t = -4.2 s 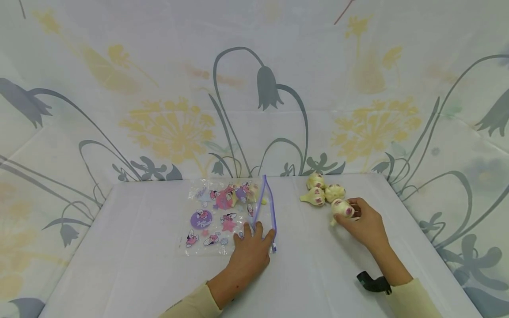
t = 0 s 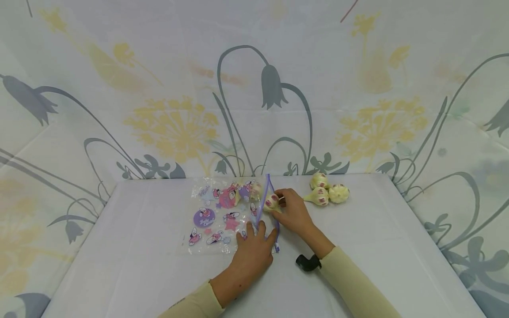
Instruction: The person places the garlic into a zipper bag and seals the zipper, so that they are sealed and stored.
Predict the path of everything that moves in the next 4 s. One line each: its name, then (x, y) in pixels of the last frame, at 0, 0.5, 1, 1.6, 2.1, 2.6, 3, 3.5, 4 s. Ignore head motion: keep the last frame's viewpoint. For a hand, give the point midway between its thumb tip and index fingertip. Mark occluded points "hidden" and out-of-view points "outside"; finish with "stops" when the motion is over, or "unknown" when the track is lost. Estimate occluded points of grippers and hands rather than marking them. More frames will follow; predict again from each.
garlic bulb: (272, 203) (266, 201) (259, 198) (257, 194) stops
right hand: (276, 202) (271, 198) (266, 196) (265, 198) (271, 199) (282, 200) (292, 202) (307, 200) (328, 193)

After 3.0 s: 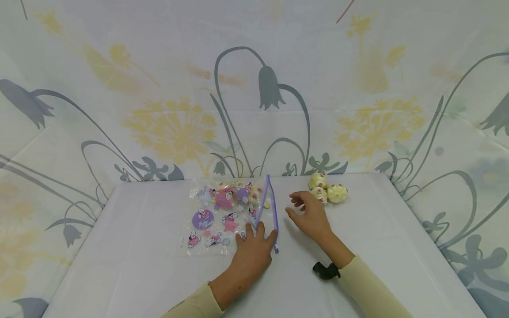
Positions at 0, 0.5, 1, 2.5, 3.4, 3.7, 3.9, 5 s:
garlic bulb: (337, 193) (337, 193) (337, 193) (336, 197) (341, 194) (335, 195) (331, 196) (304, 199)
right hand: (291, 202) (306, 200) (326, 193) (337, 196) (341, 194) (334, 195) (331, 196) (304, 198)

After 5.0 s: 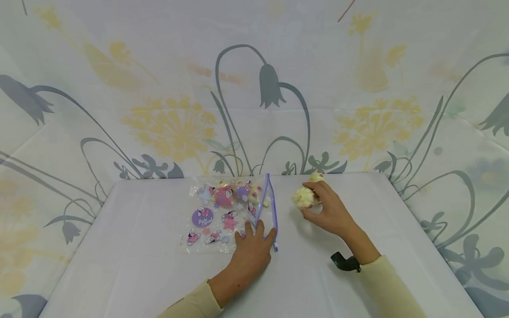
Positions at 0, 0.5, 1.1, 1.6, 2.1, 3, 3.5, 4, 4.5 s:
garlic bulb: (304, 198) (289, 201) (280, 204) (275, 205) (275, 205) (263, 200) (257, 199) (254, 195) (255, 193)
right hand: (304, 197) (291, 201) (281, 203) (279, 204) (277, 204) (267, 198) stops

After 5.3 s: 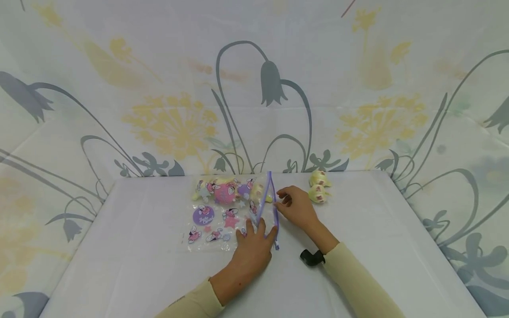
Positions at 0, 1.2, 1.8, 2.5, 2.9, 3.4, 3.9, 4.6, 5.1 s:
garlic bulb: (319, 193) (319, 193) (317, 192) (316, 193) (316, 192) (313, 194) (305, 196) (298, 195) (289, 195)
right hand: (278, 199) (318, 186) (322, 190) (321, 193) (321, 193) (316, 193) (308, 195) (300, 195) (292, 195)

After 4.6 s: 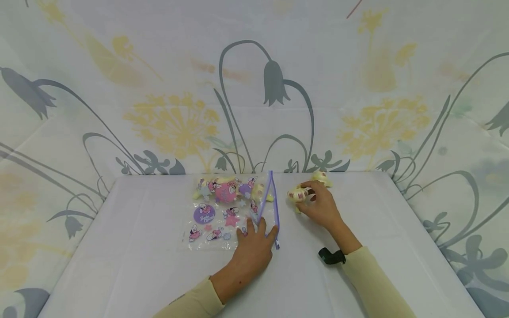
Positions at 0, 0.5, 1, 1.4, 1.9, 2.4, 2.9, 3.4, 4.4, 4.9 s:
garlic bulb: (299, 195) (290, 195) (282, 196) (279, 194) (277, 191) (275, 190) (271, 194) (273, 197) (265, 198) (259, 199)
right hand: (301, 195) (293, 195) (285, 194) (285, 193) (282, 190) (281, 188) (276, 192) (280, 194) (270, 195) (264, 196)

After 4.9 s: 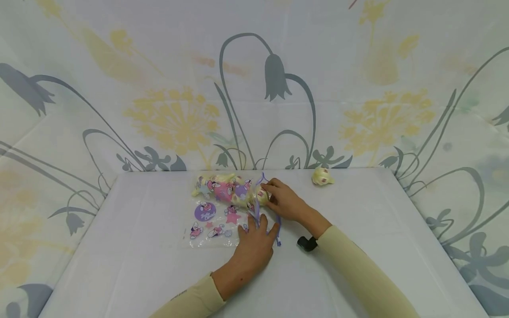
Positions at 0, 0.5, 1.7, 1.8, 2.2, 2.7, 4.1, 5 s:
garlic bulb: (260, 196) (255, 198) (251, 197) (252, 197) (250, 197) (250, 198) (254, 197) (254, 197)
right hand: (265, 193) (263, 199) (260, 199) (259, 199) (259, 198) (260, 196) (289, 180) (323, 173)

